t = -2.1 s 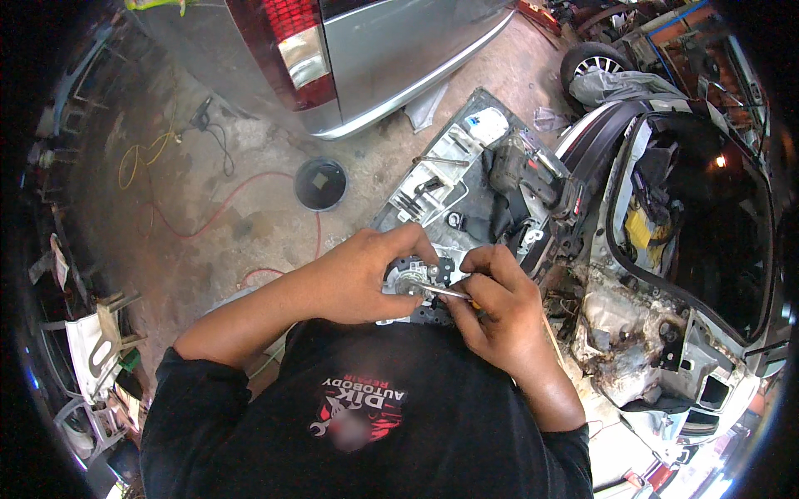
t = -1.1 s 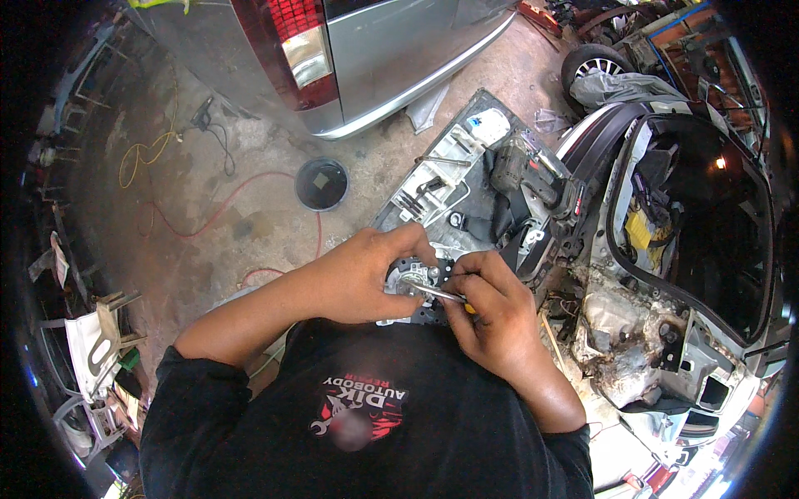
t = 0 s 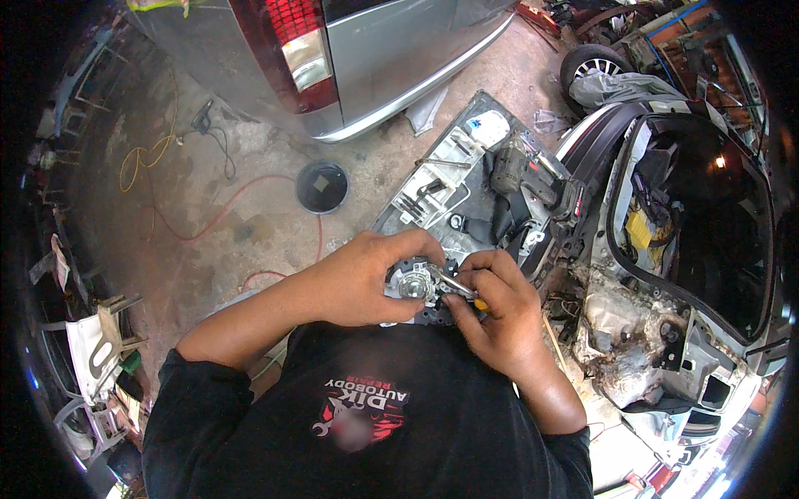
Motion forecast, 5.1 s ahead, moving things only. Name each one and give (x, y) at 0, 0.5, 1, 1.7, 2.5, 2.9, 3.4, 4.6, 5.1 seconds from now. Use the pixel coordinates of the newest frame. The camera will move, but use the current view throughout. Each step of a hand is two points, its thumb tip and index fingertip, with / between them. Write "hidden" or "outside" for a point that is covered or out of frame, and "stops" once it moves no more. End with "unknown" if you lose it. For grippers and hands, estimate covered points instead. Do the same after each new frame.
seat belt retractor with black strap: (417, 286) (417, 288) (416, 287) (402, 288) (403, 298) (406, 301) (405, 305) (427, 290) (450, 310)
yellow-handled screwdriver: (472, 297) (495, 293) (533, 264) (491, 224) (481, 245) (481, 251) (502, 177) (550, 243) (528, 323)
white plastic cover with blue insert: (488, 127) (488, 127) (488, 127) (488, 127) (488, 127) (488, 127) (488, 127) (516, 243) (493, 318)
left hand: (418, 305)/(433, 259) (414, 307)/(426, 264) (413, 303)/(432, 262) (382, 338)/(417, 257) (378, 345)/(423, 272) (381, 348)/(425, 271) (379, 352)/(422, 277) (400, 337)/(448, 263) (446, 336)/(487, 277)
right hand: (453, 299)/(462, 286) (472, 297)/(482, 283) (503, 278)/(502, 255) (482, 235)/(481, 219) (472, 251)/(480, 244) (472, 259)/(481, 249) (496, 201)/(503, 176) (519, 287)/(516, 196) (490, 360)/(511, 284)

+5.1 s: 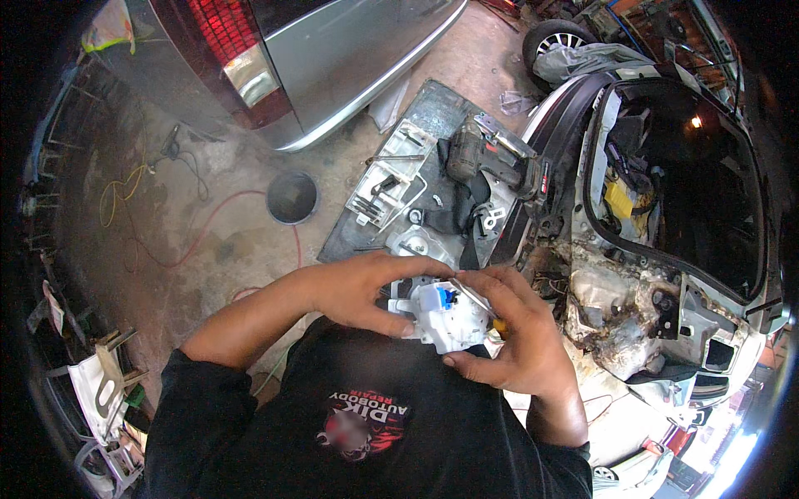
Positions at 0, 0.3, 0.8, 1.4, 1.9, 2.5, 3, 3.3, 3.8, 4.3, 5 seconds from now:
seat belt retractor with black strap: (409, 309) (418, 310) (425, 309) (444, 302) (437, 303) (461, 314) (488, 304) (535, 295) (513, 296) (482, 306) (469, 295)
yellow-handled screwdriver: (491, 316) (499, 317) (507, 316) (529, 305) (511, 302) (553, 293) (568, 308) (603, 293) (564, 303) (568, 294) (591, 298)
white plastic cover with blue insert: (451, 314) (461, 315) (468, 314) (488, 320) (472, 317) (522, 301) (571, 276) (623, 252) (577, 270) (523, 304) (563, 299)
left hand: (407, 337)/(446, 271) (407, 346)/(454, 270) (416, 344)/(465, 272) (428, 343)/(472, 274) (425, 350)/(469, 274) (426, 357)/(477, 280) (460, 343)/(504, 268) (504, 337)/(550, 257) (484, 322)/(526, 257) (478, 331)/(511, 249) (437, 345)/(480, 250)
right hand: (455, 358)/(468, 277) (462, 354)/(475, 274) (463, 353)/(478, 277) (506, 352)/(498, 274) (495, 339)/(484, 274) (520, 343)/(531, 260) (583, 327)/(559, 228) (639, 307)/(606, 197) (584, 312)/(571, 218) (532, 360)/(536, 283) (551, 348)/(563, 245)

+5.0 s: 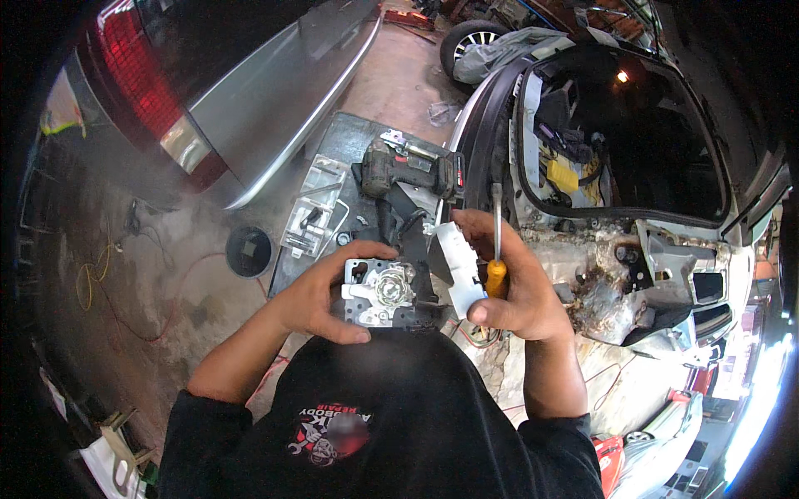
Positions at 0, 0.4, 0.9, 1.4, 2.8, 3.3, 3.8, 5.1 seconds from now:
seat belt retractor with black strap: (385, 293) (367, 287) (363, 288) (373, 293) (386, 287) (395, 292) (402, 296) (388, 312)
yellow-handled screwdriver: (497, 262) (433, 290) (432, 313) (467, 268) (463, 256) (466, 256) (463, 261) (469, 286)
white plastic cover with blue insert: (459, 269) (408, 283) (394, 302) (417, 272) (414, 257) (414, 256) (414, 254) (418, 278)
left hand: (365, 345)/(387, 251) (378, 337)/(378, 248) (375, 340)/(382, 258) (375, 337)/(382, 247) (390, 311)/(408, 233) (385, 299)/(410, 231) (383, 291)/(408, 236) (382, 341)/(397, 252)
right hand: (462, 320)/(458, 222) (385, 317)/(438, 244) (422, 350)/(400, 260) (435, 317)/(433, 238) (422, 295)/(430, 236) (423, 293)/(431, 234) (423, 289)/(430, 239) (420, 319)/(441, 254)

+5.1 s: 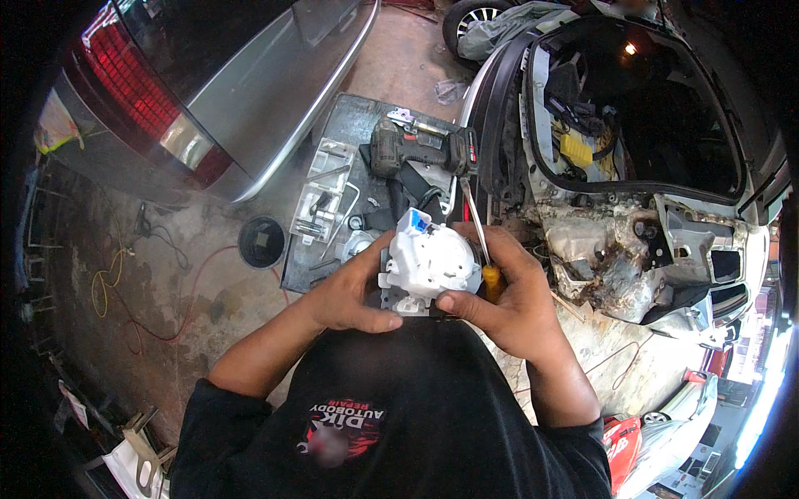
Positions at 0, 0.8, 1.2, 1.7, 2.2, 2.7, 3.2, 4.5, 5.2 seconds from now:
seat belt retractor with black strap: (404, 297) (377, 326) (389, 319) (405, 318) (386, 312) (382, 312) (382, 312) (387, 324) (389, 320)
yellow-handled screwdriver: (488, 266) (470, 320) (498, 311) (520, 314) (498, 325) (475, 331) (478, 327) (476, 323) (464, 322)
white plastic cover with blue insert: (433, 259) (421, 317) (443, 304) (467, 304) (443, 319) (428, 325) (431, 319) (429, 319) (420, 318)
left hand: (398, 327)/(410, 232) (391, 363)/(423, 274) (391, 370)/(417, 269) (385, 357)/(419, 276) (388, 358)/(418, 270) (396, 364)/(422, 270) (401, 361)/(418, 268) (406, 369)/(430, 273) (399, 347)/(421, 273)
right hand: (438, 303)/(457, 233) (430, 358)/(443, 279) (446, 352)/(469, 272) (463, 352)/(494, 277) (449, 362)/(476, 285) (432, 365)/(454, 295) (432, 357)/(459, 290) (444, 353)/(453, 281) (431, 355)/(447, 283)

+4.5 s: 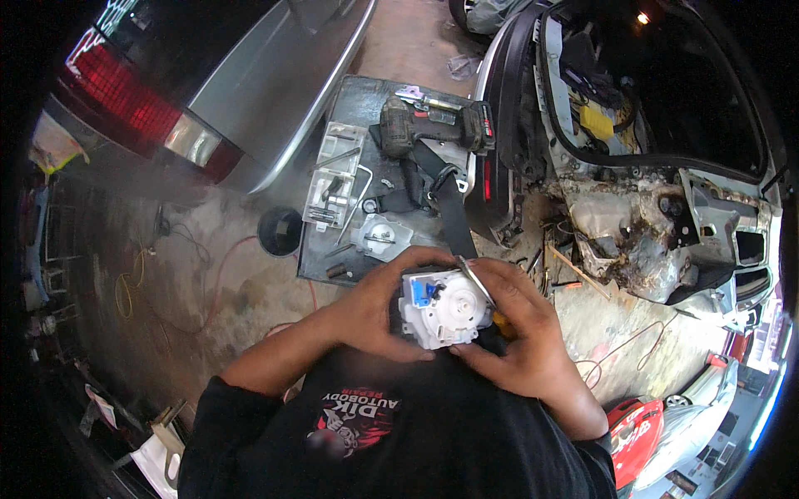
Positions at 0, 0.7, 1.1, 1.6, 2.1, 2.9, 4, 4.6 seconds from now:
seat belt retractor with black strap: (403, 312) (404, 308) (397, 310) (430, 293) (421, 294) (431, 300) (436, 310) (432, 303)
yellow-handled screwdriver: (496, 311) (483, 310) (485, 310) (546, 287) (540, 305) (536, 297) (551, 307) (572, 280)
white plastic cover with blue insert: (446, 307) (439, 306) (442, 307) (498, 273) (484, 298) (489, 289) (505, 300) (542, 262)
left hand: (424, 359)/(447, 258) (414, 338)/(438, 257) (406, 344)/(435, 255) (424, 341)/(438, 245) (424, 342)/(442, 248) (425, 341)/(446, 251) (418, 362)/(446, 267) (410, 353)/(439, 261)
right hand: (462, 342)/(470, 267) (449, 344)/(463, 269) (447, 348)/(466, 271) (493, 324)/(520, 246) (479, 350)/(510, 270) (485, 337)/(511, 262) (505, 352)/(529, 274) (528, 302)/(560, 245)

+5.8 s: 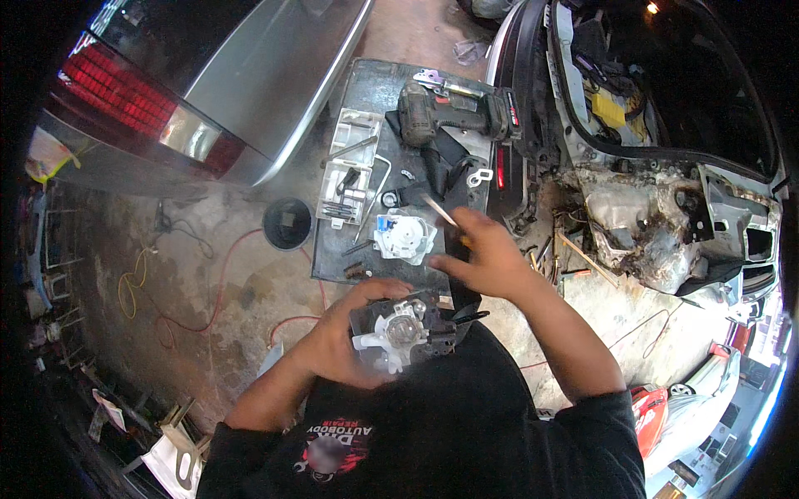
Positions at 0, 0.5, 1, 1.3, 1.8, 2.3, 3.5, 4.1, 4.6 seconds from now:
seat belt retractor with black strap: (397, 333) (398, 324) (397, 303) (400, 295) (402, 299) (401, 298) (412, 299) (397, 299) (401, 297)
yellow-handled screwdriver: (461, 233) (507, 300) (504, 278) (506, 288) (512, 292) (510, 293) (524, 291) (600, 237) (539, 271)
left hand: (390, 379)/(401, 293) (396, 370)/(401, 280) (401, 352)/(391, 256) (403, 346)/(392, 249) (398, 358)/(403, 258) (392, 351)/(409, 259) (403, 346)/(412, 260) (391, 346)/(396, 258) (391, 341)/(407, 252)
right hand: (437, 270)/(442, 228) (483, 329)/(479, 303) (474, 321)/(490, 267) (492, 293)/(492, 275) (499, 298)/(497, 281) (496, 299)/(496, 285) (508, 297)/(503, 285) (574, 239)/(575, 227) (522, 273)/(521, 259)

